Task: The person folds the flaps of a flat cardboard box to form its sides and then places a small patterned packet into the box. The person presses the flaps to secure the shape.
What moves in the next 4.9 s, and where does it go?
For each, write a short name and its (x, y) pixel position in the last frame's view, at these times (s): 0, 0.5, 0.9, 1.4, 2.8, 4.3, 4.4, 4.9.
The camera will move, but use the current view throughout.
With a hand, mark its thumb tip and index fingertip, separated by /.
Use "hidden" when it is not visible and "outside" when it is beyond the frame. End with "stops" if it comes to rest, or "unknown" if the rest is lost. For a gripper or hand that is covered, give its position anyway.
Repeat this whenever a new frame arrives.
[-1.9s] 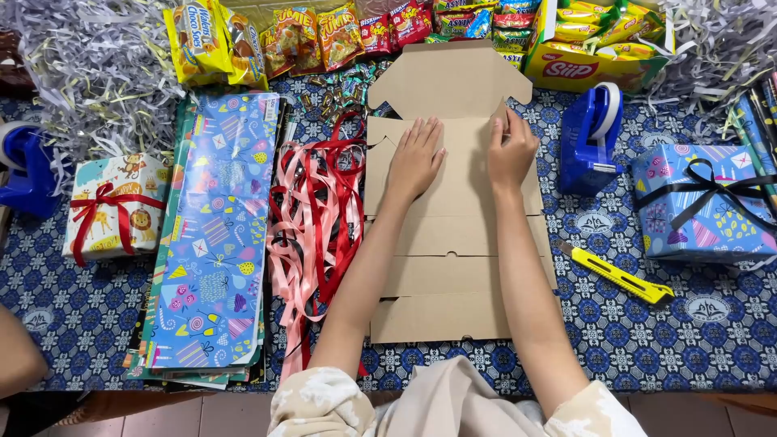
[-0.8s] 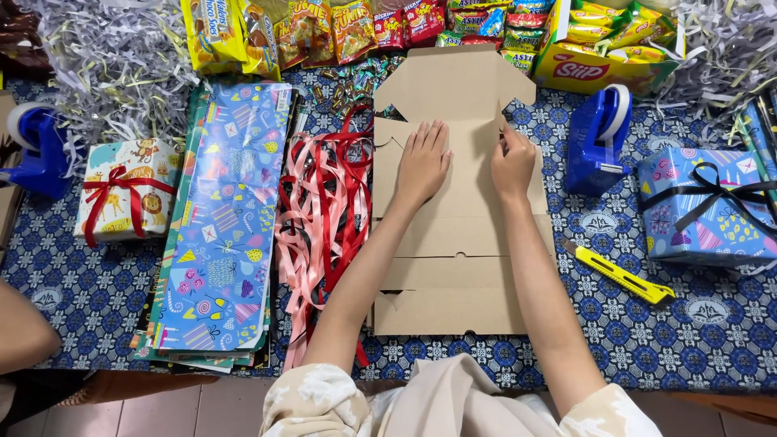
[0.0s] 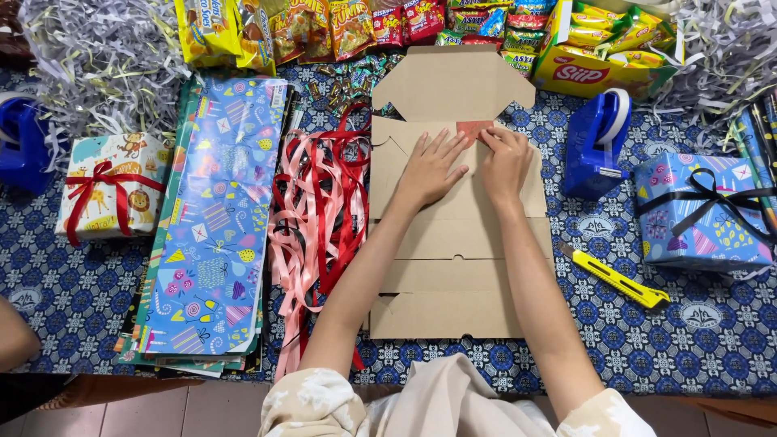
right hand: (494, 145)/(481, 135) (500, 146)/(489, 125) (500, 140)/(490, 126) (506, 150)/(491, 145) (505, 171)/(496, 152) (494, 146)/(489, 124) (497, 147)/(490, 128) (496, 144)/(490, 146)

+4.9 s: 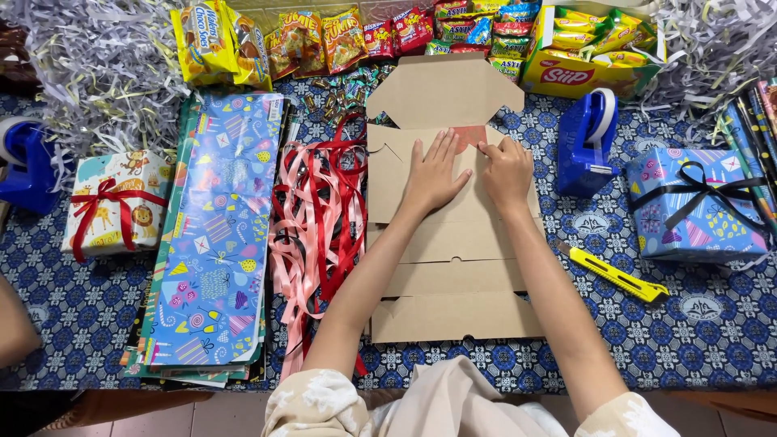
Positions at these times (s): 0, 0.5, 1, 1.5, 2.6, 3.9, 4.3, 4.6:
left hand: (471, 170)/(458, 138) (466, 175)/(457, 139) (464, 175)/(452, 131) (469, 172)/(454, 139) (368, 142)/(360, 136) (419, 155)/(408, 152) stops
right hand: (489, 148)/(484, 150) (470, 164)/(463, 164) (472, 168)/(460, 160) (480, 163)/(472, 142) (472, 158)/(470, 141) (472, 158)/(471, 142) (448, 169)/(436, 155) (423, 179)/(424, 151)

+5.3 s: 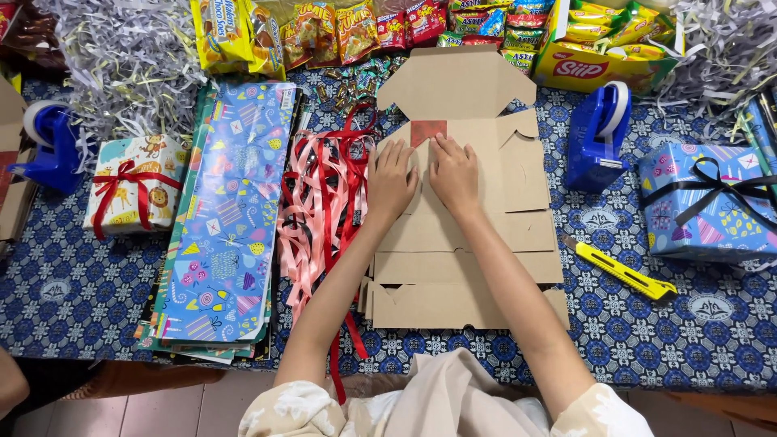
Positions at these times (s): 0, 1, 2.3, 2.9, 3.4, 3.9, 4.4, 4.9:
right hand: (437, 163)/(431, 142) (414, 161)/(413, 147) (407, 138)/(411, 126) (409, 138)/(413, 131) (410, 148)/(411, 139) (414, 145)/(417, 156) (419, 135)/(420, 153) (420, 137)/(415, 136)

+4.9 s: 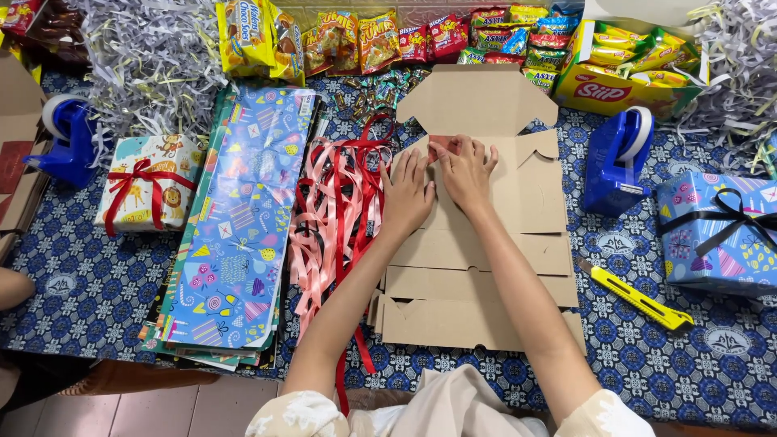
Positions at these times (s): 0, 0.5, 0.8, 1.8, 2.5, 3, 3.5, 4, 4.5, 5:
flat brown cardboard box blank: (475, 170) (475, 171) (475, 171) (474, 172) (475, 173) (474, 172) (476, 174) (478, 172) (475, 173) (477, 205)
left hand: (431, 184)/(427, 159) (432, 185)/(430, 162) (432, 184)/(422, 155) (429, 183)/(419, 148) (431, 184)/(431, 152) (432, 184)/(427, 158) (434, 183)/(425, 159) (436, 186)/(417, 166) (436, 167)/(425, 159) (417, 185)/(421, 179)
right hand: (438, 151)/(433, 149) (430, 152)/(431, 141) (427, 145)/(431, 138) (435, 166)/(432, 159) (437, 166)/(448, 176) (474, 137)/(476, 149) (448, 163)/(431, 153) (541, 169)/(540, 168) (538, 180)/(547, 176) (560, 194)/(561, 179)

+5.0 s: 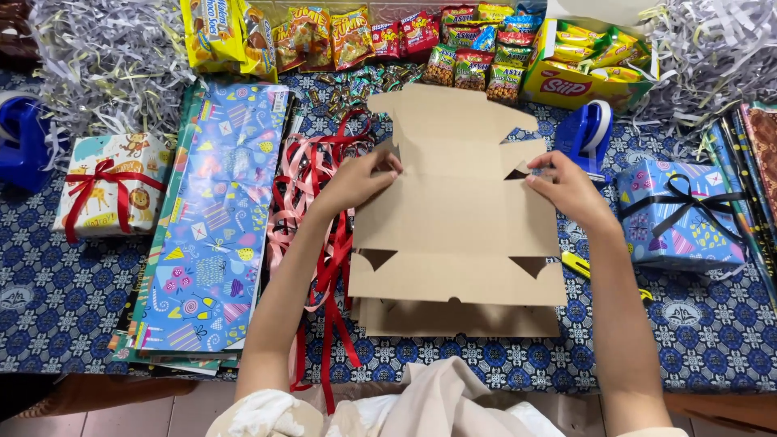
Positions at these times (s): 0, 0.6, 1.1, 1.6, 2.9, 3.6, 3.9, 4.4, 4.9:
flat brown cardboard box blank: (454, 194) (454, 224) (449, 226) stops
left hand: (395, 178)/(398, 172) (426, 202)/(401, 213) (449, 163)/(441, 139) (459, 182)/(460, 161) (460, 192)/(464, 169) (462, 192)/(469, 165) (462, 192)/(468, 170) (462, 192)/(467, 170) (469, 191)/(467, 164)
right hand: (531, 182)/(531, 168) (545, 194)/(544, 194) (520, 157)/(518, 149) (523, 166)/(517, 155) (494, 157)/(494, 138) (485, 161)/(479, 161) (472, 163)/(481, 145) (474, 148)/(482, 140) (466, 142)/(482, 130)

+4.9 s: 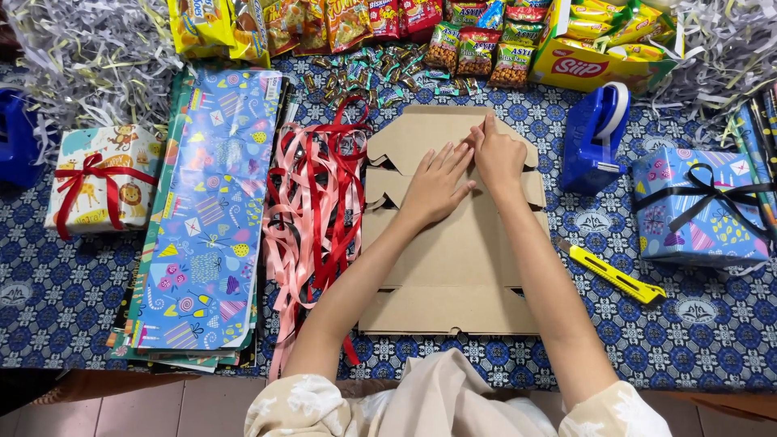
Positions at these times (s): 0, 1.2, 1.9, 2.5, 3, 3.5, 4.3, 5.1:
left hand: (474, 183)/(472, 153) (468, 179)/(472, 152) (469, 180)/(472, 151) (469, 181)/(472, 151) (469, 181)/(472, 152) (468, 181)/(472, 152) (469, 181)/(470, 152) (462, 186)/(453, 146)
right hand: (472, 129)/(489, 116) (490, 165)/(492, 158) (492, 175)/(494, 169) (483, 189)/(492, 171) (475, 185)/(494, 163) (468, 169)/(492, 145) (478, 131)/(490, 117) (426, 165)/(414, 151)

